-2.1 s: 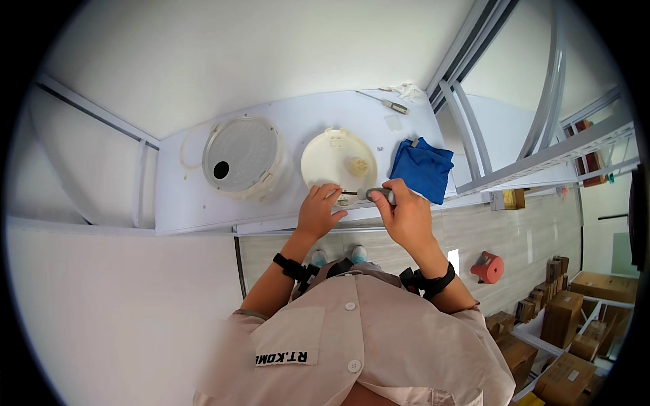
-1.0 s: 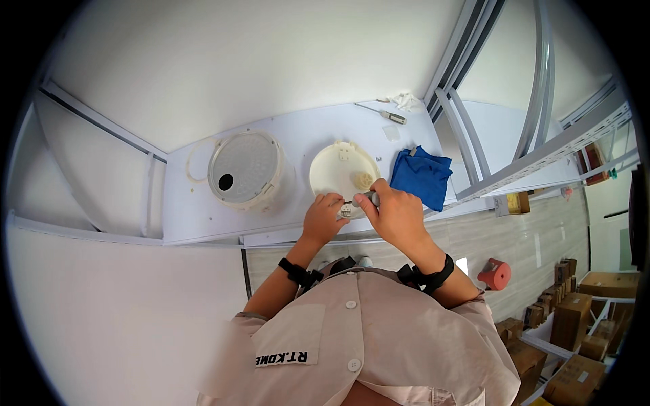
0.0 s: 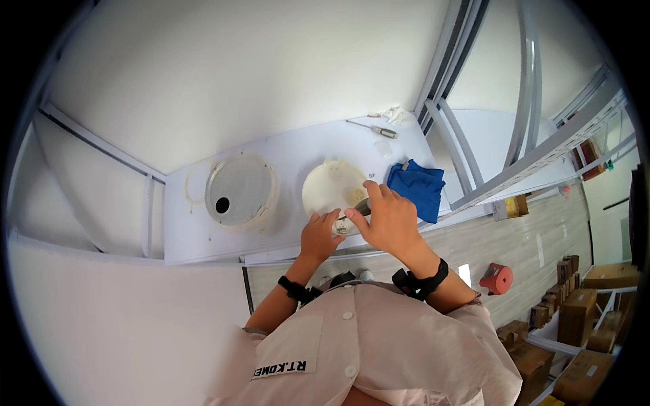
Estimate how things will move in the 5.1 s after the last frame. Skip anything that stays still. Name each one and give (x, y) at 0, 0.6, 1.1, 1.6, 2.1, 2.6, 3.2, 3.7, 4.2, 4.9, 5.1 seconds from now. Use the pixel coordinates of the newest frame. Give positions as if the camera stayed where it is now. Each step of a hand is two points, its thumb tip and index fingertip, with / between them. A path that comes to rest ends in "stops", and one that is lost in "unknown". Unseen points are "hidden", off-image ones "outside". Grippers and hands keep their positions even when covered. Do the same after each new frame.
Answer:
gray and white handled screwdriver: (360, 209) (358, 214) (354, 216) (350, 214) (350, 213) (352, 213) (351, 215) (350, 217) (346, 213) (349, 215) (352, 209)
right hand: (356, 214)/(370, 195) (359, 216)/(362, 199) (352, 218)/(358, 196) (357, 217)/(359, 195) (357, 215)/(357, 194) (352, 214)/(358, 194) (349, 220)/(355, 195) (352, 219)/(353, 200) (350, 209)/(355, 201) (359, 221)/(352, 208) (364, 214)/(358, 202)

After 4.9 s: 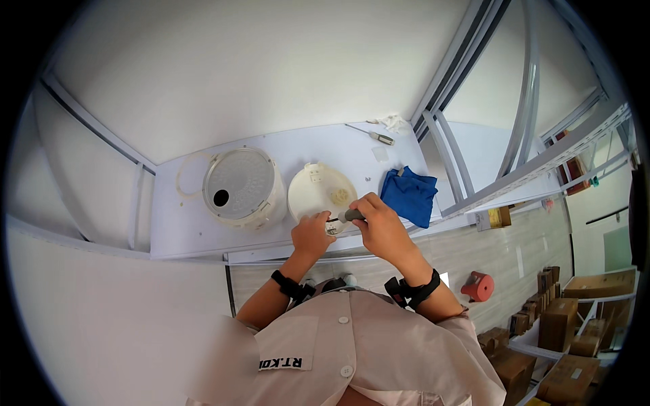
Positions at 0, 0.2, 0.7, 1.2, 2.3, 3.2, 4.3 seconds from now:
gray and white handled screwdriver: (349, 215) (354, 209) (398, 202) (432, 201) (423, 177) (408, 174) (364, 211)
small metal screw: hidden hidden hidden hidden hidden (352, 184) (314, 216)
left hand: (332, 239)/(328, 216) (331, 239)/(328, 216) (331, 237)/(329, 215) (360, 203)/(357, 194) (360, 184)/(360, 184) (355, 190)/(352, 183) (312, 220)/(313, 215)
right hand: (359, 221)/(354, 209) (365, 215)/(361, 202) (410, 206)/(423, 201) (442, 207)/(450, 202) (434, 181)/(437, 171) (426, 173)/(428, 164) (383, 210)/(389, 201)

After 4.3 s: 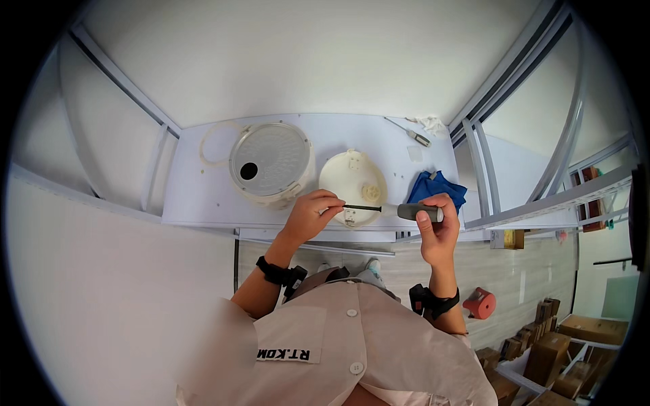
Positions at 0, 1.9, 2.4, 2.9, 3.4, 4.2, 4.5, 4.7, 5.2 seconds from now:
gray and white handled screwdriver: (398, 210) (379, 212) stops
left hand: (340, 209)/(342, 204) (347, 231)/(355, 209) stops
right hand: (417, 212)/(425, 204) (383, 210)/(395, 200) (372, 217)/(392, 202) (381, 212)/(392, 194) (383, 215)/(392, 200) (386, 217)/(396, 199) (378, 211)/(394, 195) (384, 215)/(398, 200) (378, 215)/(392, 197)

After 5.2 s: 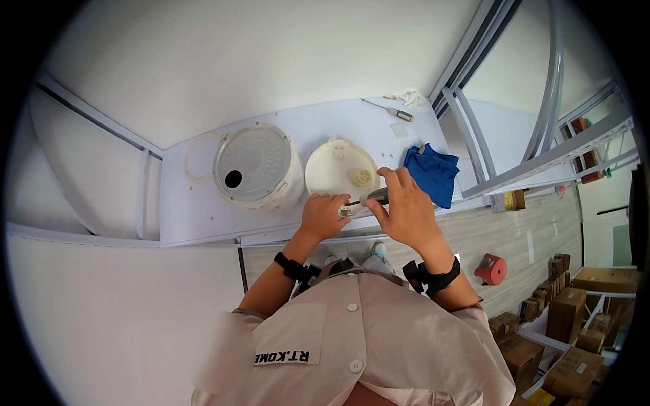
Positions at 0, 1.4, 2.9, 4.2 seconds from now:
gray and white handled screwdriver: (372, 197) (371, 201) (391, 198) (400, 196)
left hand: (348, 220)/(349, 200) (349, 221)/(350, 202) (344, 223)/(342, 207) (354, 205)/(347, 188)
right hand: (371, 199)/(383, 179) (372, 200)/(384, 191) (381, 200)/(386, 182) (391, 199)/(395, 186)

